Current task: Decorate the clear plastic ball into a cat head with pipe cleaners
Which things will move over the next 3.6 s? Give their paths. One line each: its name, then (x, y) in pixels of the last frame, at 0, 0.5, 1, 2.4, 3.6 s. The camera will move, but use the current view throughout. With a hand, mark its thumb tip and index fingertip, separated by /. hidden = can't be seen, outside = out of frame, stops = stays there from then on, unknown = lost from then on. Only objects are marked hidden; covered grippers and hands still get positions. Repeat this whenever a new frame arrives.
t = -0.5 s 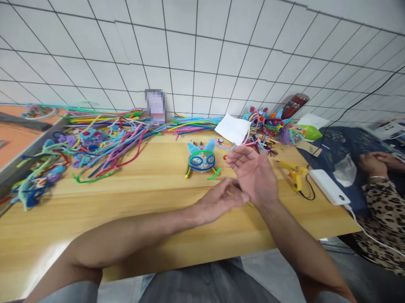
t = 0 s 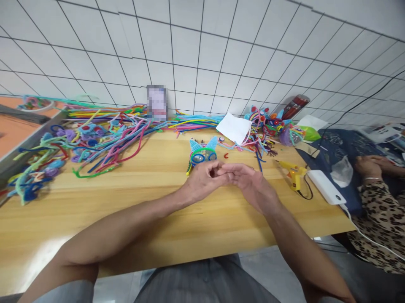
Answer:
short green pipe cleaner: (217, 179) (215, 186) (202, 184) (206, 179) (223, 153)
left hand: (233, 175)/(223, 178) (210, 167)/(206, 173) (196, 190)/(193, 189) (192, 181)/(191, 188) (165, 152)/(163, 151)
right hand: (257, 173)/(223, 170) (263, 167)/(229, 171) (257, 170)/(239, 174) (212, 179)/(209, 182) (233, 157)/(231, 157)

